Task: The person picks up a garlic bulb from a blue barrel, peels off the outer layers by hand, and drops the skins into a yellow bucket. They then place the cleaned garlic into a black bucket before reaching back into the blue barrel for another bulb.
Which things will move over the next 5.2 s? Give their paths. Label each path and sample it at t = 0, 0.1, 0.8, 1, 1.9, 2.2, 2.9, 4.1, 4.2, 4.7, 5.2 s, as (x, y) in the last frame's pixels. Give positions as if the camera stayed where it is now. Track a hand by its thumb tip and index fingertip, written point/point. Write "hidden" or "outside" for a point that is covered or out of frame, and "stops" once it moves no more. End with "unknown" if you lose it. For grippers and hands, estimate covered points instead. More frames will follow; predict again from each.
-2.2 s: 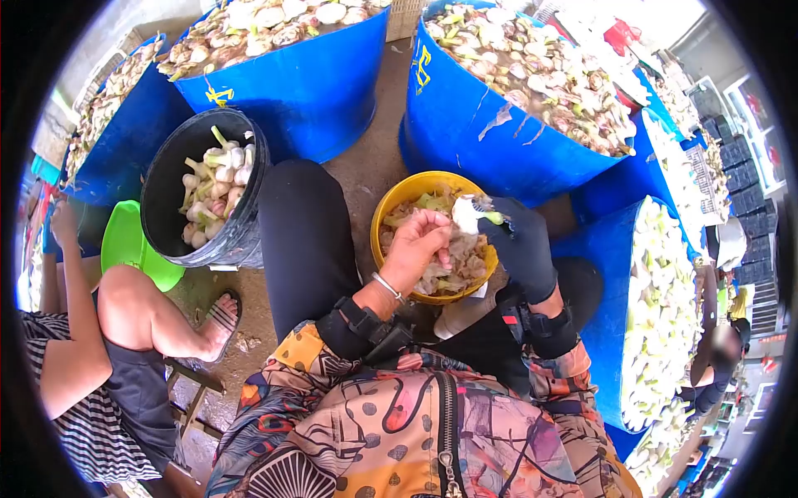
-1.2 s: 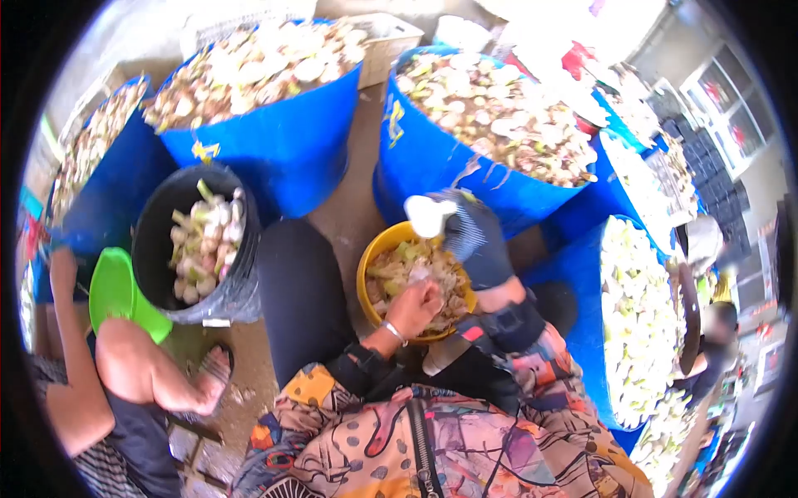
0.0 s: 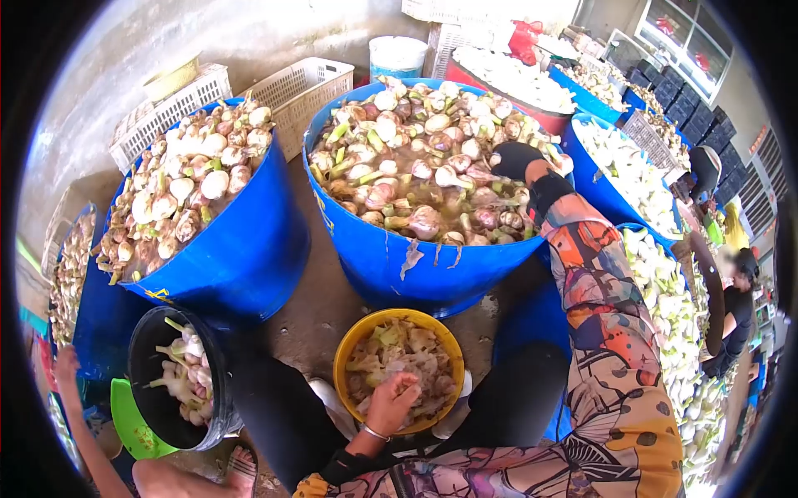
white garlic bulb with short green stem: hidden hidden (400, 376) (395, 392) (390, 392) (397, 406) (406, 419) (384, 398) (392, 401) (388, 424) (395, 417)
left hand: (417, 391)/(416, 383) (415, 390)/(416, 383) (404, 406)/(368, 369) (405, 411)/(369, 375) (401, 405)/(373, 375) (396, 430)/(409, 405) (393, 430)/(418, 418) (399, 404)/(384, 384) (401, 408)/(394, 388) (400, 440)/(383, 398) (406, 432)/(401, 396)
right hand: (495, 169)/(496, 157) (497, 169)/(503, 152) (415, 354)/(405, 347) (406, 380)/(393, 368) (407, 394)/(403, 387) (418, 395)/(407, 393) (422, 407)/(407, 393) (411, 388)/(403, 386) (412, 381)/(404, 377) (418, 373)/(407, 363) (422, 412)/(417, 403)

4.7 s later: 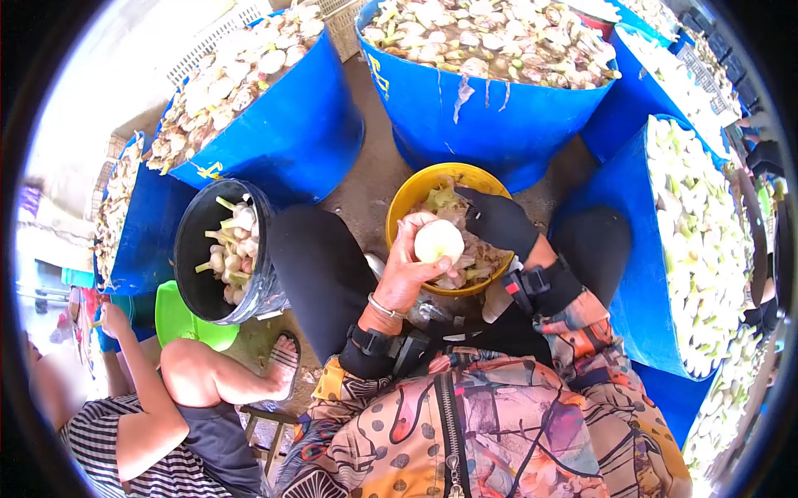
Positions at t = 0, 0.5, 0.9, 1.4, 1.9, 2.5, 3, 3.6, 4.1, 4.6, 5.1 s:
white garlic bulb with short green stem: (439, 243) (447, 242) (455, 247) (436, 244) (399, 241) (406, 251) (406, 240) (405, 237) (405, 243) (411, 247) (400, 228)
left hand: (452, 259)/(435, 216) (458, 264)/(454, 218) (457, 263)/(456, 219) (413, 229)/(436, 224) (375, 225)/(410, 217) (388, 228)/(413, 227) (391, 222)/(414, 220) (391, 223)/(413, 222) (391, 218)/(413, 221) (393, 218)/(414, 218) (380, 214)/(402, 211)
right hand: (473, 212)/(461, 200) (476, 235)/(471, 226) (476, 218)/(474, 215) (458, 268)/(456, 258) (486, 220)/(487, 217) (438, 247)/(426, 235) (449, 231)/(446, 215) (450, 283)/(444, 277) (435, 231)/(425, 218) (439, 264)/(436, 250) (458, 225)/(461, 215)

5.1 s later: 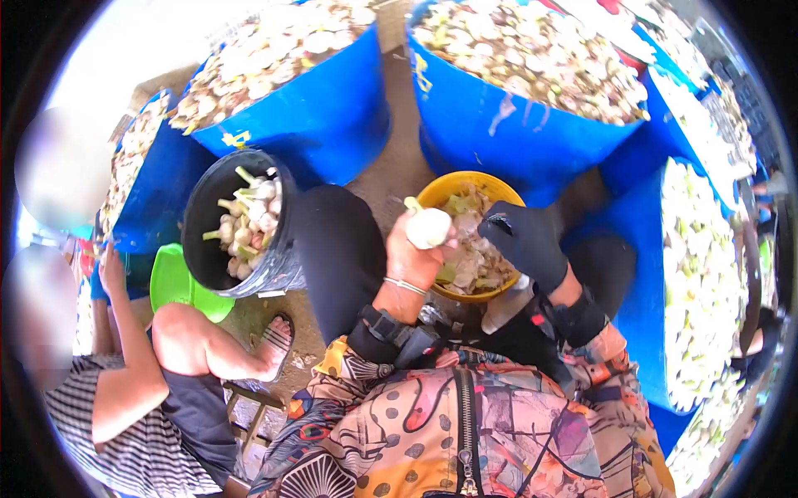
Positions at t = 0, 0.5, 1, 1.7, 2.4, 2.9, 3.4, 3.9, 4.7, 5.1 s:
white garlic bulb with short green stem: (428, 227) (494, 225) (506, 242) (497, 225) (690, 287) hidden hidden hidden hidden hidden
white peeled garlic bulb: hidden hidden hidden (340, 146) (709, 247) hidden hidden hidden hidden hidden
left hand: (410, 209)/(432, 210) (330, 162)/(334, 158) (224, 234)/(218, 227) (358, 151)/(362, 148) (660, 236)/(687, 194) (560, 281)/(562, 273) (525, 180)/(529, 178) (496, 173)/(502, 172) (482, 177)/(474, 154) (485, 180)/(461, 151)
right hand: (486, 232)/(489, 224) (488, 204)/(481, 190) (506, 221)/(496, 210) (482, 211)/(484, 156) (700, 263)/(715, 228) (754, 252)/(764, 231) (614, 69)/(609, 57) (601, 64)/(598, 62) (501, 135)/(495, 124) (491, 166)/(481, 165)

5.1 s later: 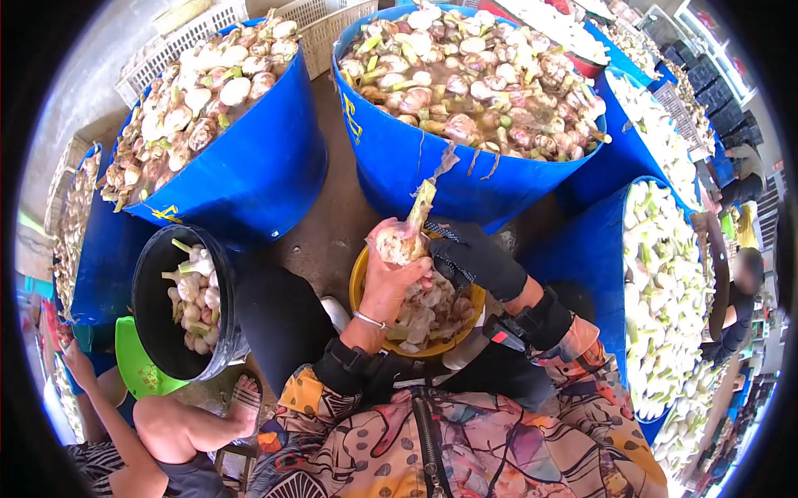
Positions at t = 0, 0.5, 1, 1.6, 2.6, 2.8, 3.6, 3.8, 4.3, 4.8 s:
large garlic bulb with long stem: (400, 242) (407, 248) (408, 258) (424, 271) (430, 287) (415, 275) (400, 296) (403, 295) (429, 312) (403, 299)
left hand: (427, 260)/(399, 222) (398, 253)/(423, 244) (426, 268)/(420, 244) (388, 259)/(448, 276) (422, 282)/(427, 269) (409, 276)/(402, 260) (377, 296)/(394, 260) (393, 305)/(399, 266) (406, 309)/(425, 281) (373, 289)/(400, 271)
right hand: (434, 245)/(423, 241) (441, 242)/(426, 236) (441, 257)/(431, 253) (439, 262)/(425, 240) (442, 256)/(430, 252) (443, 253)/(432, 249) (443, 302)/(437, 284) (440, 285)/(434, 258) (442, 274)/(440, 268) (424, 307)/(419, 297)

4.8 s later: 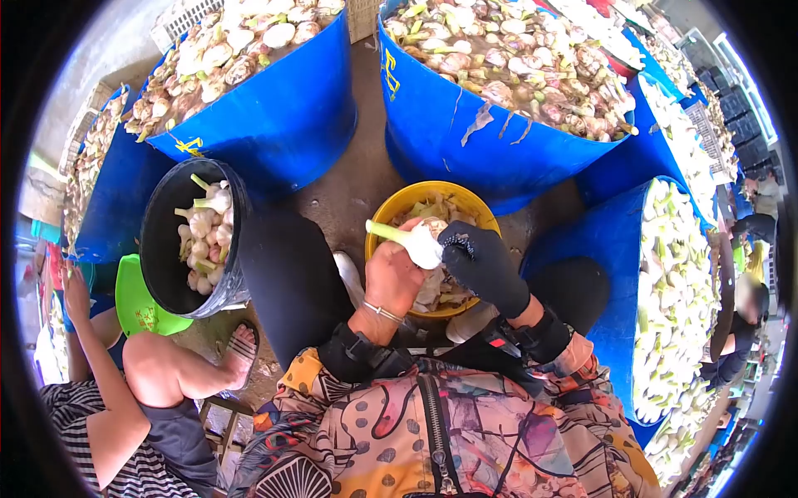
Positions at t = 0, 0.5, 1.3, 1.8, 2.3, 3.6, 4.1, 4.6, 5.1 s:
large garlic bulb with long stem: (424, 244) (418, 255) (382, 258) (517, 231) hidden hidden hidden hidden hidden
pink-streaked garlic bulb: hidden hidden hidden hidden hidden (437, 236) (444, 250) (444, 252) (457, 249)
left hand: (394, 230)/(424, 218) (372, 215)/(427, 218) (366, 217)/(397, 217) (432, 224)/(451, 224) (438, 229)/(444, 230) (450, 255)/(429, 214) (436, 259)/(452, 239) (441, 250)/(452, 255) (428, 232)/(464, 250)
right hand: (445, 253)/(441, 242) (445, 290)/(429, 270) (473, 264)/(469, 239) (545, 234)/(527, 206) (546, 90)/(542, 74) (461, 244)/(452, 235) (481, 242)/(466, 238) (467, 244)/(455, 237) (468, 230)/(462, 224)

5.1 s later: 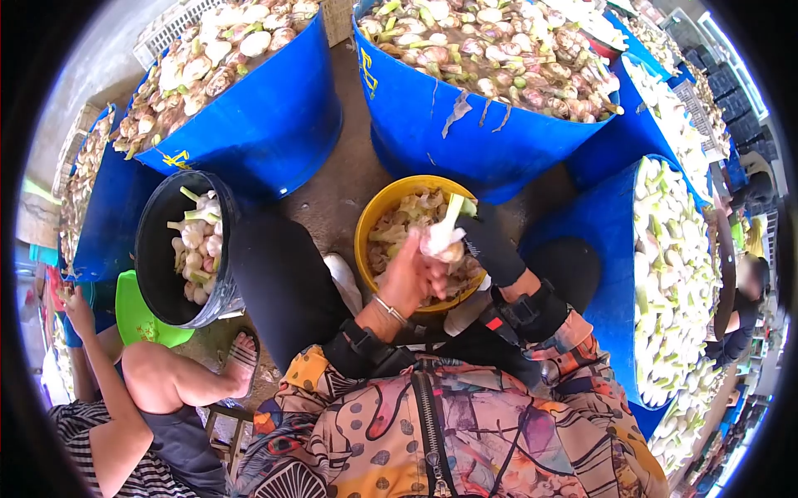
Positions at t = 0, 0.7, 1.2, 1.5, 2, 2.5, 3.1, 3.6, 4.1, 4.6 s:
pink-streaked garlic bulb: (443, 242) (408, 234) (402, 239) (410, 241) (420, 246) (423, 248) (430, 256) (418, 247) (413, 266) (410, 259)
left hand: (412, 226)/(450, 242) (416, 246)/(414, 219) (413, 258)/(406, 218) (425, 259)/(410, 220) (428, 262)/(419, 223) (434, 270)/(422, 230) (425, 272)/(434, 230) (395, 250)/(414, 223) (390, 235)/(428, 239) (399, 238)/(416, 231)
right hand: (453, 222)/(447, 216) (449, 228)/(435, 214) (442, 238)/(441, 220) (443, 236)/(444, 228) (451, 242)/(454, 237) (455, 253)/(454, 244) (455, 233)/(456, 222) (444, 253)/(445, 250) (465, 231)/(466, 228) (425, 264)/(431, 253)

